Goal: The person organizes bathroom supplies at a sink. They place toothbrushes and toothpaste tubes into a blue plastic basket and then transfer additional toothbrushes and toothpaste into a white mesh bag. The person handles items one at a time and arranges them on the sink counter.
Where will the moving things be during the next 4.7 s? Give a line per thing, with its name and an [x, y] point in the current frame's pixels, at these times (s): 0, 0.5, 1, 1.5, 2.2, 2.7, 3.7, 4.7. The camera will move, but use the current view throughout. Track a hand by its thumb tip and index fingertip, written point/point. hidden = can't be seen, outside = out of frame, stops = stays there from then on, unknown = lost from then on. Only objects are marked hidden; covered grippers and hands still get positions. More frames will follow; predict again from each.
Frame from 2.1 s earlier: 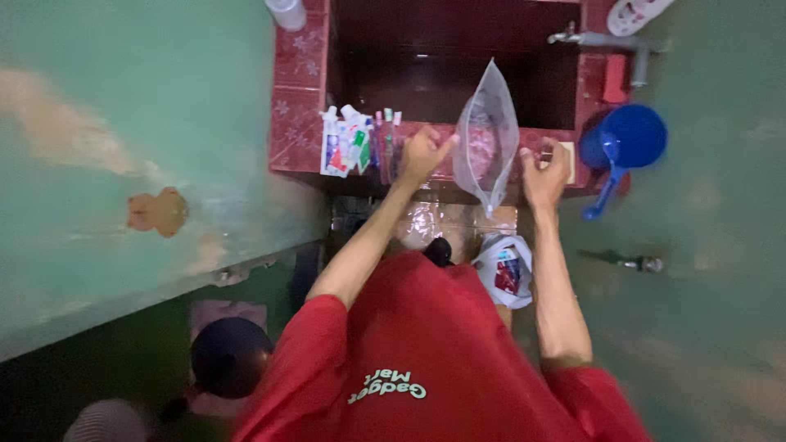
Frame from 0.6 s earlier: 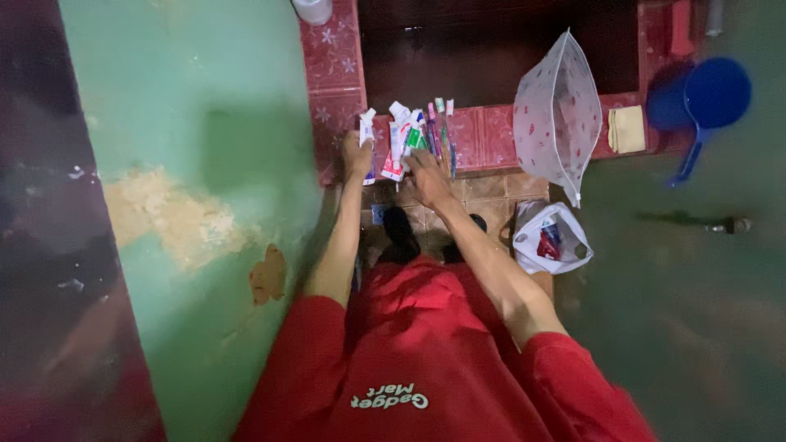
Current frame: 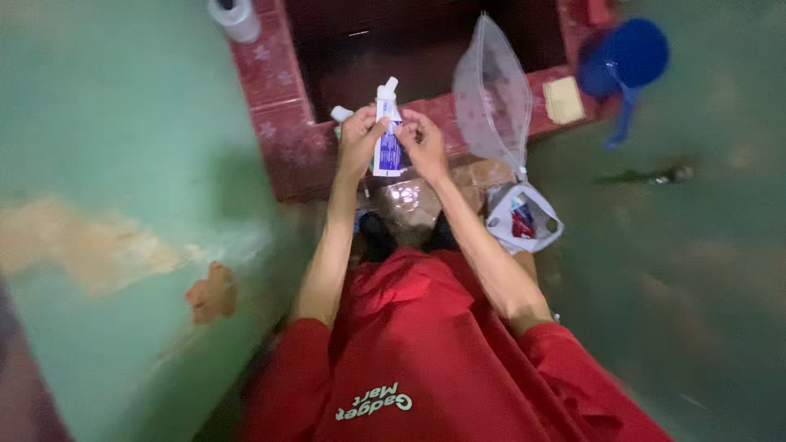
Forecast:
translucent white zip pouch: [493, 96] [510, 86] [531, 71] [540, 72] [512, 85] [512, 85] [539, 94] [554, 83]
purple and white toothpaste tube: [388, 130] [530, 79] [504, 94] [509, 100] [526, 98] stops
small green and white toothpaste tube: [365, 132] [365, 132] [365, 132] [365, 132] [365, 132] [373, 132] [548, 97] [507, 103]
left hand: [387, 121]/[388, 114] [506, 91]/[495, 85] [502, 90]/[495, 83] [504, 92]/[499, 59] [466, 103]/[458, 98] [375, 140]/[363, 136] [523, 116]/[502, 119] [484, 102]/[471, 114]
right hand: [397, 129]/[402, 113] [539, 79]/[542, 75] [509, 86]/[511, 85] [516, 95]/[515, 78] [508, 105]/[510, 88] [442, 137]/[444, 127] [557, 115]/[554, 115] [522, 94]/[521, 94]

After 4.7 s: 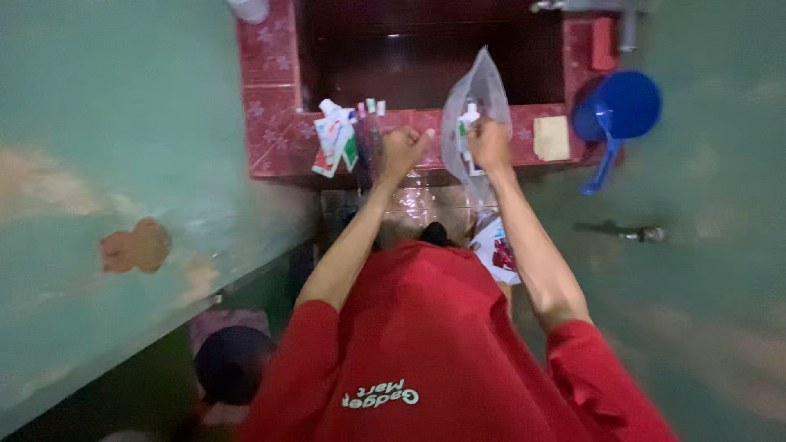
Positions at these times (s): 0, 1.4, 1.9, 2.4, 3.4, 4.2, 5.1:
translucent white zip pouch: [476, 120] [476, 120] [508, 135] [505, 125] [472, 113] [512, 127] [516, 127]
small green and white toothpaste tube: [465, 138] hidden [493, 146] stops
small white tube with blue logo: [325, 138] [406, 138] [507, 138] [479, 132] hidden hidden hidden
red and white toothpaste tube: [329, 152] [329, 152] [329, 152] [329, 152] [335, 139] [527, 133] [488, 133]
left hand: [428, 134]/[416, 144] [408, 143]/[403, 144] [496, 158]/[472, 147] [478, 145]/[463, 152] [334, 141]/[325, 136] [503, 130]/[495, 124] [480, 136]/[473, 135]
right hand: [474, 132]/[474, 132] [421, 163]/[428, 151] [507, 157]/[526, 136] [482, 137]/[482, 138] [463, 158]/[468, 154] [526, 146]/[526, 144] [501, 144]/[506, 135]

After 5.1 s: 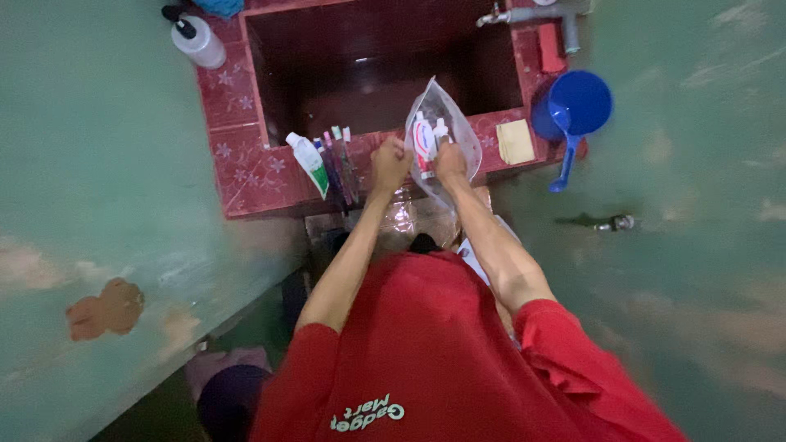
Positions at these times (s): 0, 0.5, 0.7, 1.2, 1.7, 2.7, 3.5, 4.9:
translucent white zip pouch: [442, 138] [435, 145] [435, 145] [435, 145] [435, 145] [460, 165] [448, 164] [431, 165]
large green and white toothpaste tube: [309, 165] [311, 156] [314, 166] [322, 149] [459, 143] [447, 148] [438, 165] hidden
left hand: [409, 150]/[404, 151] [341, 170]/[325, 171] [336, 192]/[319, 187] [327, 179]/[326, 177] [445, 188]/[445, 178] [431, 166]/[430, 167] [414, 152]/[413, 152] [333, 186]/[331, 194]
right hand: [439, 153]/[443, 144] [429, 158]/[432, 144] [420, 175]/[423, 167] [427, 189]/[432, 181] [451, 172]/[455, 167] [452, 169]/[460, 158] [487, 153]/[489, 154] [376, 196]/[379, 189]

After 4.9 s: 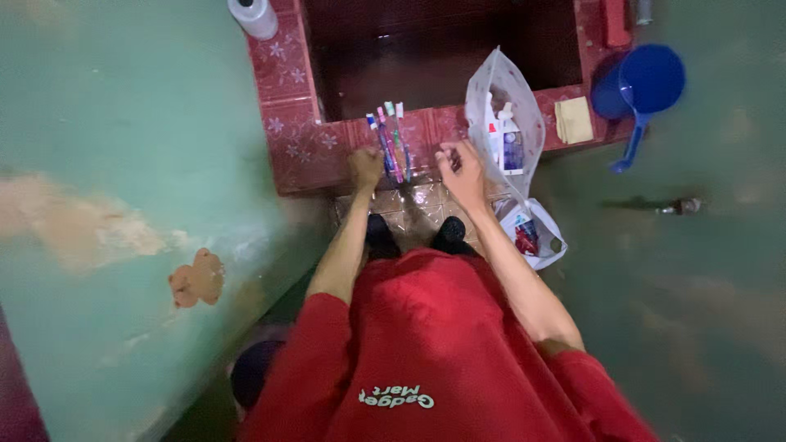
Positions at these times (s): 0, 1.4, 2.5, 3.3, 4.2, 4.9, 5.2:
translucent white zip pouch: [505, 123] [520, 112] [524, 106] [524, 106] [524, 106] [518, 118] [512, 110]
blue razor: [386, 162] [523, 108] [507, 107] hidden hidden [510, 98] [510, 98]
blue and white toothbrush: [379, 142] [379, 142] [379, 142] [391, 131] [534, 92] [501, 126] [500, 117]
left hand: [383, 149]/[379, 157] [505, 125]/[489, 125] [469, 111]/[463, 120] [399, 142]/[394, 147] [514, 103]/[510, 99] [488, 114]/[485, 115] [487, 112]/[481, 115]
right hand: [442, 155]/[445, 147] [524, 130]/[530, 127] [501, 123]/[514, 117] [511, 130]/[512, 125] [522, 121]/[525, 111] [504, 131]/[500, 138] [495, 128]/[502, 131]

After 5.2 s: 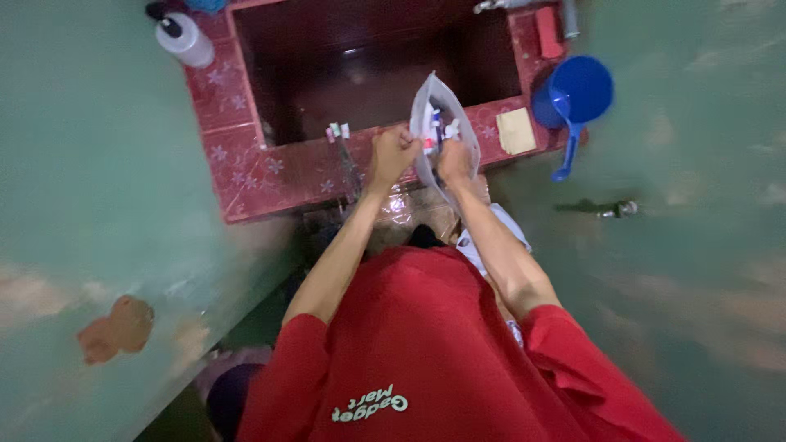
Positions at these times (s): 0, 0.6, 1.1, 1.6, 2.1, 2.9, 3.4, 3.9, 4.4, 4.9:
translucent white zip pouch: [443, 135] [449, 124] [449, 124] [449, 124] [446, 131] [449, 125] [449, 125] [449, 125] [449, 125] [468, 126]
pink toothbrush: [340, 160] [340, 160] [335, 155] [426, 120] [459, 119] [433, 126] [440, 123] [448, 120] [458, 115] [458, 115]
green and yellow toothbrush: [346, 156] [346, 156] [346, 156] [346, 156] [346, 156] [346, 156] [341, 145] [347, 132] [481, 120] [461, 117]
left hand: [417, 140]/[412, 142] [357, 165]/[352, 172] [353, 164]/[344, 172] [423, 149]/[420, 139] [436, 131]/[421, 127] [390, 136]/[388, 137] [350, 154]/[345, 161] [354, 147]/[349, 153] [464, 145]/[465, 139] [442, 129]/[436, 127]
right hand: [436, 151]/[444, 153] [431, 140]/[435, 135] [435, 159]/[440, 154] [427, 145]/[428, 136] [452, 133]/[458, 137] [438, 135]/[441, 135] [437, 145]/[439, 142] [443, 162]/[444, 155] [473, 134]/[470, 131] [461, 137]/[463, 140]

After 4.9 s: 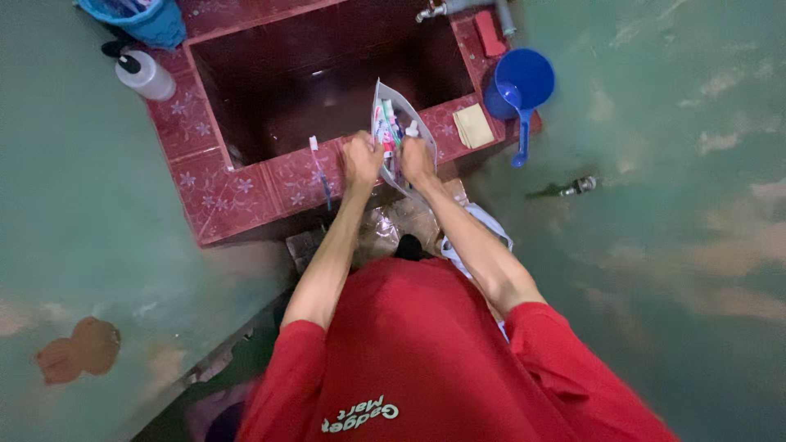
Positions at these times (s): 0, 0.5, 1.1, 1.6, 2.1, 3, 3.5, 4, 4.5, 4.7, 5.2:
translucent white zip pouch: [403, 138] [401, 133] [397, 138] [397, 138] [397, 138] [396, 135] [398, 138] [396, 151] [402, 155] stops
green and yellow toothbrush: [394, 130] [398, 131] [397, 147] [397, 147] [397, 147] [397, 147] [397, 147] [397, 147] [397, 147] hidden hidden
teal toothbrush with white head: [322, 172] [322, 172] [322, 172] [325, 172] [404, 136] [391, 140] [389, 148] [389, 148] hidden hidden hidden
left hand: [378, 144]/[372, 142] [370, 140]/[366, 143] [325, 173]/[321, 176] [333, 182]/[328, 184] [399, 165]/[399, 156] [368, 140]/[363, 143] [367, 135]/[365, 138] [372, 143]/[369, 144] [377, 162]/[362, 141] [441, 195]/[447, 175] [452, 194]/[449, 185]
right hand: [401, 148]/[404, 150] [403, 147]/[405, 145] [395, 151]/[399, 144] [405, 187]/[408, 178] [399, 164]/[402, 156] [389, 153]/[394, 153] [423, 155]/[428, 147] [428, 220]/[435, 216] [443, 200]/[448, 198] [448, 198]/[454, 195] [459, 193]/[461, 188]

